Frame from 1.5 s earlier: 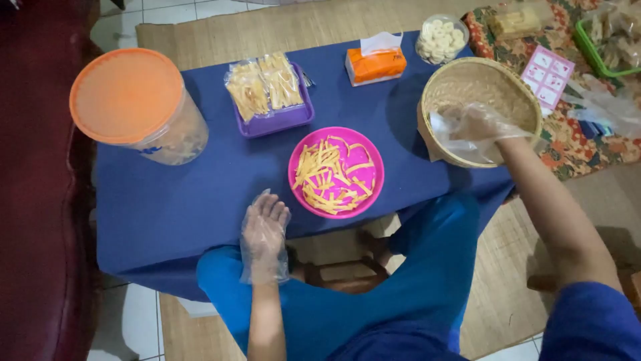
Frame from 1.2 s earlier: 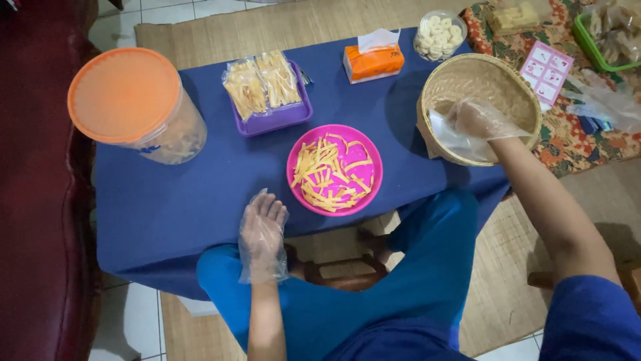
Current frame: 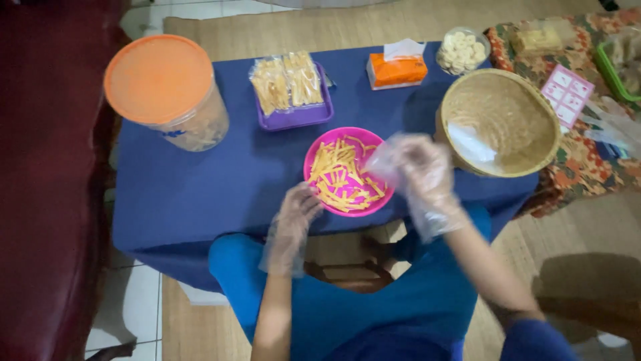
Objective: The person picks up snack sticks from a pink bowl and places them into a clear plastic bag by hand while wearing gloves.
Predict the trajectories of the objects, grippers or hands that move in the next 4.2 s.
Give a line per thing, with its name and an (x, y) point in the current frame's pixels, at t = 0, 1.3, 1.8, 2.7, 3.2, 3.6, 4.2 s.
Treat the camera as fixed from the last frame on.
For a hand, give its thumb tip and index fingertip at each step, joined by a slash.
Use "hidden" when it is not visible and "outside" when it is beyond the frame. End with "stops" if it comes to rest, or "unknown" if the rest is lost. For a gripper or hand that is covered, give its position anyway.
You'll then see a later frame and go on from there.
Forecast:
clear plastic bag: (386, 160) (328, 210) (345, 198) (328, 189) (331, 202) (327, 217) (330, 214)
left hand: (296, 208)/(301, 184) (324, 209)/(320, 200) (336, 221)/(330, 191) (301, 197)/(296, 199) (304, 203)/(303, 201) (332, 225)/(325, 214) (332, 215)/(322, 194)
right hand: (389, 159)/(392, 149) (332, 205)/(337, 209) (350, 189)/(347, 188) (341, 193)/(360, 177) (358, 193)/(375, 163) (325, 230)/(324, 188) (329, 210)/(334, 206)

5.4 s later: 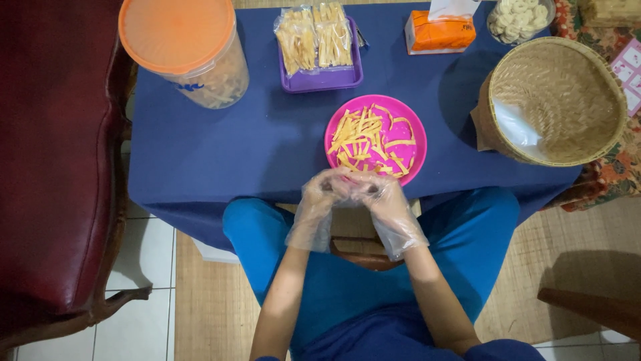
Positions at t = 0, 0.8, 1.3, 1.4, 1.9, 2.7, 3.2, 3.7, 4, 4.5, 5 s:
clear plastic bag: (349, 193) (356, 200) (356, 202) (357, 203) (355, 196) (363, 206) (354, 210) (357, 211) (359, 208) (352, 213) (356, 205)
left hand: (357, 193)/(347, 168) (350, 188)/(352, 174) (352, 191)/(348, 189) (352, 190)/(348, 181) (352, 192)/(349, 187) (357, 197)/(355, 184) (357, 197)/(354, 179) (355, 197)/(352, 191) (349, 193)/(348, 190) (360, 201)/(357, 201) (358, 201)/(356, 203)
right hand: (346, 196)/(344, 181) (348, 199)/(362, 201) (346, 194)/(359, 199) (347, 196)/(359, 200) (346, 194)/(351, 194) (353, 188)/(370, 197) (343, 190)/(345, 188) (350, 196)/(363, 200) (349, 191)/(360, 190) (359, 200)/(362, 190) (355, 216)/(353, 189)

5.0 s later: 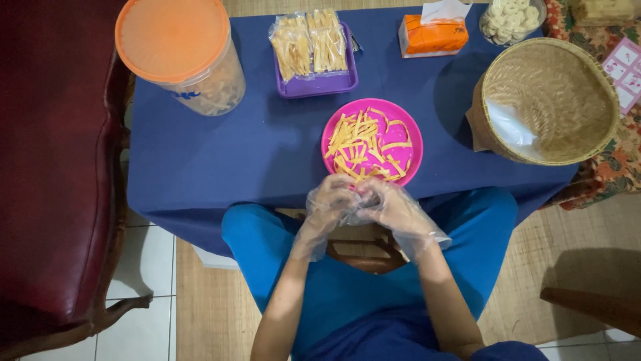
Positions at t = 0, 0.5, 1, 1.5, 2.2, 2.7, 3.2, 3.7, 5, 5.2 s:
clear plastic bag: (353, 208) (356, 208) (364, 208) (361, 195) (354, 193) (356, 188) (355, 189) (349, 186) (351, 182) (345, 182)
left hand: (354, 204)/(353, 205) (357, 206)/(353, 205) (355, 205)/(338, 165) (350, 200)/(339, 169) (337, 191)/(337, 190) (344, 187)/(336, 171) (337, 186)/(331, 169) (325, 180)/(319, 171) (338, 183)/(320, 163) (330, 183)/(318, 167)
right hand: (352, 219)/(349, 192) (357, 202)/(355, 201) (371, 187)/(368, 195) (378, 193)/(369, 181) (357, 188)/(354, 186) (366, 192)/(367, 179) (377, 184)/(378, 171) (375, 188)/(375, 164) (385, 183)/(397, 166) (379, 185)/(394, 166)

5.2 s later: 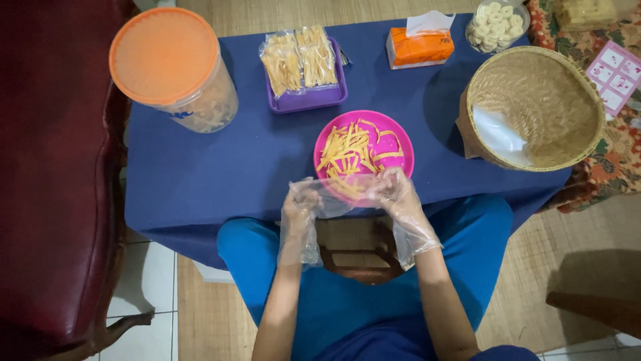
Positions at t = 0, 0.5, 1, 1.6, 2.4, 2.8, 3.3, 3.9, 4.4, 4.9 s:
left hand: (321, 196)/(309, 181) (316, 194)/(303, 183) (308, 191)/(296, 185) (314, 193)/(299, 184) (331, 201)/(319, 189) (338, 201)/(321, 183) (327, 195)/(319, 187) (321, 195)/(309, 188) (323, 194)/(309, 187) (331, 199)/(311, 187)
right hand: (368, 197)/(382, 178) (374, 185)/(378, 182) (364, 192)/(366, 187) (364, 197)/(366, 191) (366, 197)/(376, 172) (366, 203)/(379, 175) (369, 194)/(382, 170) (362, 198)/(363, 195) (355, 205)/(358, 194) (364, 198)/(367, 193)

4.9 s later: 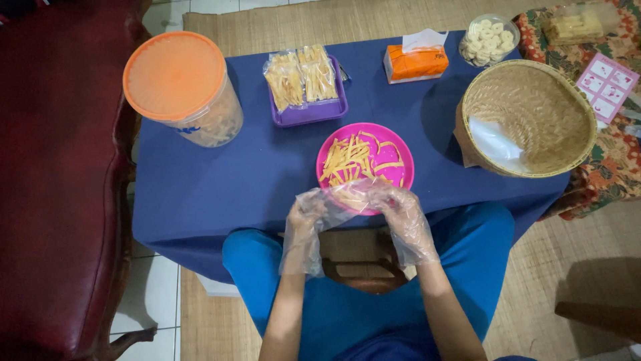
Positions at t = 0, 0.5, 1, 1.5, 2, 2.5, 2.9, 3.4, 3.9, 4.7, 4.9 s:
clear plastic bag: (339, 202) (340, 202) (331, 199) (328, 204) (308, 200) (302, 202) (298, 200) (307, 202) (316, 206) (317, 194) (319, 195)
curved yellow snack stick: (389, 164) (389, 164) (389, 164) (389, 164) (389, 164) (381, 166) (373, 167) (361, 169) (322, 211) (317, 204) (320, 211)
left hand: (333, 208)/(313, 197) (330, 207)/(316, 193) (318, 203)/(308, 196) (322, 204)/(311, 192) (299, 198)/(298, 191) (293, 198)/(293, 186) (291, 196)/(290, 184) (299, 200)/(295, 192) (309, 199)/(300, 193) stops
right hand: (365, 205)/(367, 200) (364, 198)/(361, 199) (356, 203)/(360, 192) (355, 206)/(359, 203) (387, 183)/(389, 176) (367, 161)/(368, 153) (369, 159)/(367, 162) (375, 170)/(380, 169) (332, 201)/(329, 201) (346, 192)/(353, 192) (346, 191)/(357, 194)

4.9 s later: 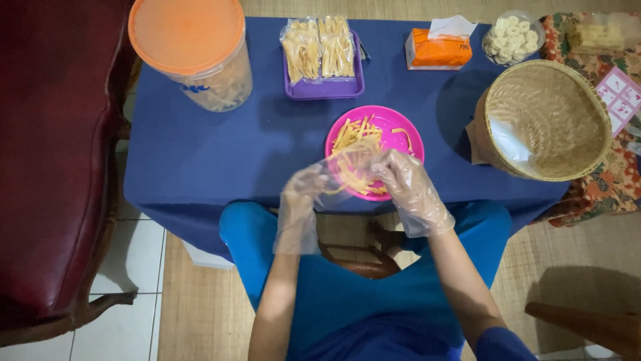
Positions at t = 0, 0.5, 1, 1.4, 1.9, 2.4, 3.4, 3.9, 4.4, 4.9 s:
clear plastic bag: (338, 172) (335, 175) (336, 189) (333, 192) (339, 182) (345, 184) (339, 168) (324, 180) stops
curved yellow snack stick: (337, 189) (334, 186) (331, 201) (325, 204) (332, 191) (337, 194) (330, 175) (328, 193) (327, 194) (328, 199)
left hand: (329, 177)/(318, 166) (325, 177)/(319, 171) (315, 180)/(313, 177) (303, 175)/(307, 171) (319, 175)/(316, 171) (328, 186)/(315, 170) (316, 181)/(307, 163) (317, 174)/(314, 173) (304, 173)/(304, 177) (298, 172)/(302, 176)
right hand: (369, 171)/(379, 175) (375, 172)/(379, 177) (360, 180)/(368, 183) (355, 191)/(358, 194) (370, 178)/(363, 185) (372, 175)/(363, 185) (375, 177)/(378, 161) (333, 207)/(342, 189) (353, 187)/(359, 193) (353, 187)/(365, 193)

